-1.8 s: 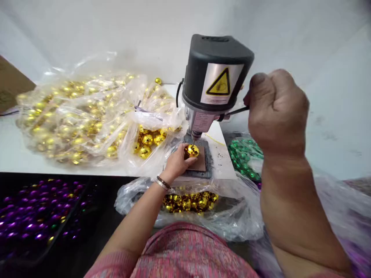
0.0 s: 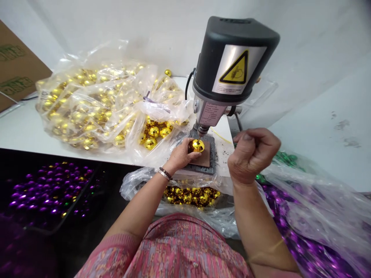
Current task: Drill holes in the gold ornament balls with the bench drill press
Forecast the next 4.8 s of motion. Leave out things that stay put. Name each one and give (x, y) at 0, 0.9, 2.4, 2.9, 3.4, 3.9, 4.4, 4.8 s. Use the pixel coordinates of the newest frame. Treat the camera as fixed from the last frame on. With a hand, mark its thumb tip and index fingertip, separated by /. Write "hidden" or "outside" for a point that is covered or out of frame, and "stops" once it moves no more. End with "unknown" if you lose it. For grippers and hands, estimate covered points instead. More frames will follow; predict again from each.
drill press feed lever with red knob: (239, 124) (245, 112) (245, 98) (247, 98) (253, 95) (244, 119) (241, 121) (238, 123)
gold ornament ball: (198, 146) (186, 195) hidden hidden hidden hidden hidden hidden
gold ornament ball: hidden hidden (188, 145) (194, 146) (196, 146) stops
left hand: (198, 154)/(194, 142) (164, 142)/(167, 137) (190, 151)/(186, 138) (193, 153)/(193, 139) (196, 154)/(196, 139) (197, 155)/(198, 143) stops
right hand: (244, 137)/(244, 133) (281, 88)/(260, 93) (272, 34)/(277, 52) (287, 32)/(272, 53) (281, 39)/(270, 55) (255, 115)/(250, 107) (249, 127)/(245, 118) (241, 135)/(240, 127)

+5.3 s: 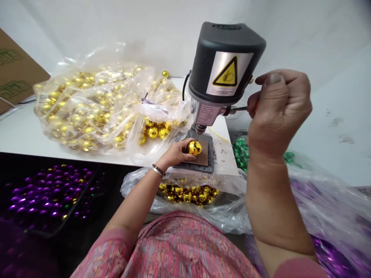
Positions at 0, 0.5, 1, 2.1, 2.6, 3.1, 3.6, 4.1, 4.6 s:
drill press feed lever with red knob: (242, 109) (240, 110) (240, 110) (244, 93) (241, 101) (239, 112) (235, 117) (233, 120) (243, 104)
gold ornament ball: (195, 148) (190, 204) stops
gold ornament ball: (164, 134) (164, 134) (164, 132) (189, 143) (195, 146) (195, 146) (196, 145) (195, 145) (193, 149)
left hand: (194, 158)/(197, 143) (171, 143)/(174, 137) (163, 138)/(166, 128) (193, 145)/(191, 142) (197, 153)/(195, 138) (197, 153)/(195, 139) (197, 153)/(197, 140) (198, 153)/(196, 139) (194, 159)/(194, 143)
right hand: (276, 72)/(258, 83) (275, 80)/(254, 89) (274, 86)/(252, 90) (266, 33)/(273, 48) unknown

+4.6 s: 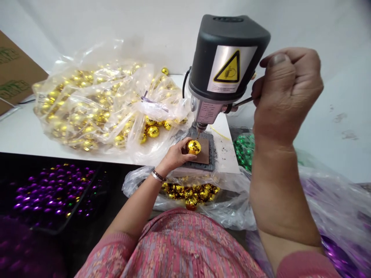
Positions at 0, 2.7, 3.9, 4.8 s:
drill press feed lever with red knob: (245, 101) (245, 91) (238, 116) (245, 103)
gold ornament ball: (153, 131) (196, 144) stops
left hand: (195, 157)/(195, 142) (198, 151)/(197, 137) (199, 151)/(198, 139) (197, 154)/(198, 139)
right hand: (280, 51)/(263, 66) (281, 23)/(278, 42) (249, 125)/(245, 115) (287, 63)/(262, 69)

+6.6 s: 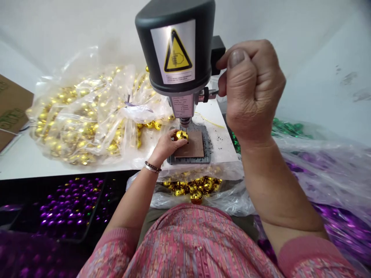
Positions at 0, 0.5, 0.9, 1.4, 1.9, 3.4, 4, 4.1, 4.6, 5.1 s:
drill press feed lever with red knob: (216, 92) (216, 93) (213, 99) (212, 105) (213, 107) (210, 96) stops
gold ornament ball: (181, 137) (188, 138) (189, 139) (189, 140) (189, 139) hidden hidden hidden hidden hidden
gold ornament ball: hidden hidden hidden hidden hidden hidden hidden (127, 144) (151, 135) (175, 141)
left hand: (186, 140)/(182, 134) (191, 146)/(189, 132) (192, 147)/(189, 132) (192, 147)/(190, 134) (191, 147)/(190, 134) (135, 147)/(135, 137) (132, 146)/(131, 144) (132, 148)/(127, 147) (151, 141)/(147, 130) (176, 145)/(173, 134)
right hand: (240, 49)/(217, 70) (241, 52)/(215, 73) (227, 91)/(216, 87) (221, 112)/(217, 101) (219, 119)/(216, 109) (237, 66)/(216, 76) (234, 75)/(216, 82) (237, 75)/(216, 83) (235, 78)/(215, 86) (235, 78)/(214, 87)

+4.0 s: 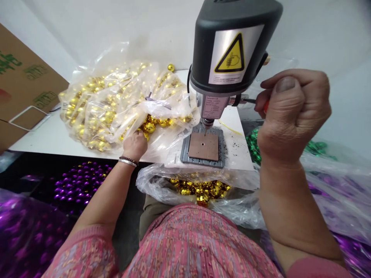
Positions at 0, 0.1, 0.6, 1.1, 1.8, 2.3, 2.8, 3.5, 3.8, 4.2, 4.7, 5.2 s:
drill press feed lever with red knob: (250, 100) (251, 100) (251, 101) (254, 100) (256, 81) (256, 81) (256, 81) (249, 105) (248, 106) (246, 109) (246, 109) (251, 96)
gold ornament ball: hidden (143, 136) (170, 130) (191, 139) (188, 139) (199, 139) (204, 140) (205, 140) (205, 140) (205, 140) (205, 141) (198, 162)
left hand: (148, 139)/(147, 137) (148, 140)/(143, 139) (170, 136)/(166, 125) (193, 144)/(191, 133) (192, 141)/(186, 133) (202, 144)/(198, 133) (205, 147)/(203, 132) (207, 148)/(207, 135) (207, 148)/(206, 134) (207, 149)/(207, 136) (207, 149)/(207, 136) (196, 169)/(201, 150)
right hand: (289, 80)/(260, 86) (292, 81)/(260, 86) (290, 83)/(259, 89) (290, 83)/(256, 90) outside/(287, 22) unknown

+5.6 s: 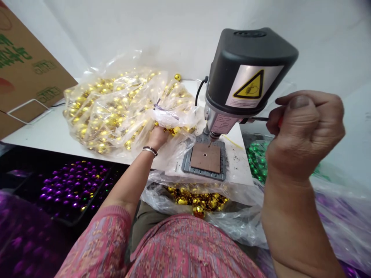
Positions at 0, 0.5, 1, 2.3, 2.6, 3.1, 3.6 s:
drill press feed lever with red knob: (261, 119) (262, 119) (261, 119) (266, 101) (265, 119) (257, 126) (255, 129)
gold ornament ball: hidden (167, 131) (183, 145) (206, 151) stops
left hand: (168, 132)/(167, 128) (171, 134)/(166, 126) (184, 147)/(185, 138) (208, 159)/(208, 143) (208, 159)/(209, 143) (208, 159)/(210, 145) (209, 160)/(210, 147)
right hand: (300, 96)/(273, 101) (300, 102)/(271, 106) (299, 105)/(272, 106) (304, 38)/(286, 59) (288, 103)/(272, 94) (263, 132)/(257, 125) (259, 140)/(256, 129)

